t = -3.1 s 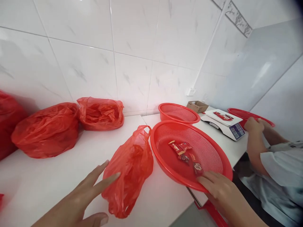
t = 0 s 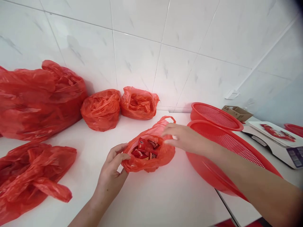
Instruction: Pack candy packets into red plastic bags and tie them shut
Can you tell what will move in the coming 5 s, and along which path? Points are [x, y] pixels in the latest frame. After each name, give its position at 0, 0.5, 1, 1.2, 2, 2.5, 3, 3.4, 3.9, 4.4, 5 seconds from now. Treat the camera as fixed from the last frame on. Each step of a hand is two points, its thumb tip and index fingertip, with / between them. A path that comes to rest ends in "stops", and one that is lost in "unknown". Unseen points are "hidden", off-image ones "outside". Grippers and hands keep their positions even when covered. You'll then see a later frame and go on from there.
red plastic bag for candy: [149, 150] [149, 149] [150, 148] [150, 150] [145, 148] [147, 123] [138, 129] [141, 134] [143, 140] [144, 148] [145, 149]
left hand: [126, 163]/[131, 161] [125, 162]/[129, 159] [122, 163]/[129, 158] [122, 164]/[130, 160] [139, 161]/[113, 145] [131, 103]/[134, 103] [112, 116]/[114, 114] [135, 130]/[132, 125] [131, 135]/[133, 130] [131, 134]/[133, 133] [146, 133]/[145, 131]

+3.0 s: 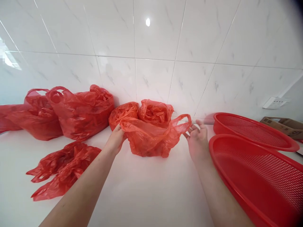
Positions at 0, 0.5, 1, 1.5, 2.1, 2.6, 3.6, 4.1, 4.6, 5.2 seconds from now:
red plastic bag for candy: [151, 137] [155, 143] [156, 149] [157, 157] [158, 158] [162, 160] [157, 158] [159, 159] [157, 152] [161, 147]
left hand: [131, 124]/[132, 122] [149, 138]/[147, 133] [145, 142]/[147, 138] [145, 141]/[148, 140] [159, 142]/[159, 140] [164, 150]/[166, 143] [152, 138]/[154, 137] [157, 144]/[162, 139] [147, 140]/[152, 133] [149, 141]/[147, 131]
right hand: [194, 130]/[195, 120] [165, 138]/[164, 133] [171, 141]/[165, 137] [173, 140]/[172, 144] [155, 140]/[153, 140] [161, 137]/[161, 143] [158, 146]/[156, 144] [161, 143]/[158, 142] [169, 138]/[170, 134] [175, 138]/[176, 136]

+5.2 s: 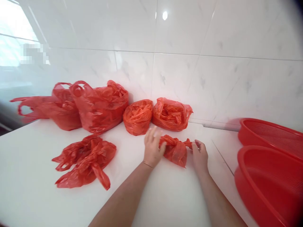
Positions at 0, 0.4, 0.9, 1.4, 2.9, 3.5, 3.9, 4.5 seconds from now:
red plastic bag for candy: [175, 151] [172, 155] [120, 132] [105, 133] stops
red plastic bag holding spare bags: [171, 115] [171, 115] [171, 115] [171, 115] hidden [169, 120] [168, 123] [167, 124]
left hand: [165, 144]/[163, 133] [165, 151]/[167, 148] [116, 132]/[113, 126] [105, 143]/[100, 138] [161, 146]/[160, 141] [170, 142]/[173, 128] [170, 140]/[170, 128] [164, 137]/[168, 129]
right hand: [192, 143]/[193, 140] [182, 144]/[177, 146] [176, 149]/[175, 149] [177, 149]/[174, 150] unknown

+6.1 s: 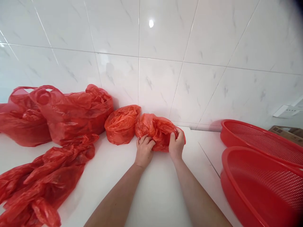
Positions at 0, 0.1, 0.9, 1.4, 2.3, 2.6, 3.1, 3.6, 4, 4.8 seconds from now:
red plastic bag holding spare bags: [159, 132] [158, 130] [154, 131] [159, 122] stops
empty red plastic bag: hidden hidden [178, 130] [179, 151] [159, 150] [153, 143] [157, 150] [151, 142] [154, 145] [169, 147]
left hand: [148, 148]/[156, 145] [148, 148]/[156, 145] [147, 146]/[152, 143] [161, 145]/[159, 132] [155, 153]/[151, 139] [144, 145]/[142, 139] [148, 148]/[149, 145] [142, 143]/[143, 141] [147, 145]/[146, 143] [168, 167]/[165, 163]
right hand: [173, 132]/[174, 128] [169, 131]/[175, 124] [179, 129]/[173, 130] [192, 139]/[177, 138] [179, 144]/[171, 142] [182, 143]/[181, 142] [166, 150]/[165, 144] [192, 140]/[190, 139] [192, 135]/[188, 138] [170, 153]/[168, 145]

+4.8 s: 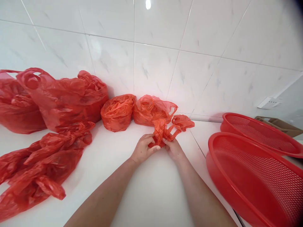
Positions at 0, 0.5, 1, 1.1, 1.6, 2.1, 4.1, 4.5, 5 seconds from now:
empty red plastic bag: [162, 133] [152, 135] [155, 133] [163, 139] [154, 149] [162, 148] [156, 161] [161, 170] [157, 177]
left hand: [161, 149]/[158, 146] [139, 132]/[138, 130] [142, 136]/[138, 136] [155, 150]/[150, 147] [153, 144]/[153, 144] [145, 143]/[140, 131] [170, 188]/[174, 191] [144, 170]/[153, 166] [145, 171]/[152, 173]
right hand: [163, 138]/[161, 131] [162, 139]/[165, 137] [172, 140]/[168, 145] [169, 142]/[164, 141] [161, 149]/[159, 146] [184, 139]/[184, 142] [162, 169]/[165, 168] [169, 170]/[164, 155] [168, 171]/[160, 167]

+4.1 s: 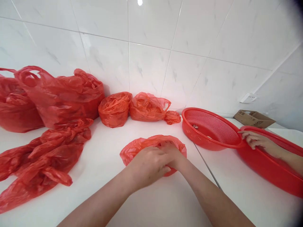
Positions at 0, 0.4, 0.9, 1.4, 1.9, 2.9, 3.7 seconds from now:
empty red plastic bag: [152, 149] [156, 156] [154, 161] [157, 157] stops
left hand: [164, 166]/[167, 167] [141, 157]/[149, 153] [143, 157]/[149, 158] [137, 147]/[131, 132] [141, 153]/[134, 132] [136, 144]/[136, 140] [137, 143]/[137, 143]
right hand: [158, 156]/[160, 155] [164, 156]/[159, 144] [162, 155]/[156, 153] [194, 132]/[195, 127] [192, 134]/[193, 131] [191, 137]/[189, 134] [190, 137]/[189, 134]

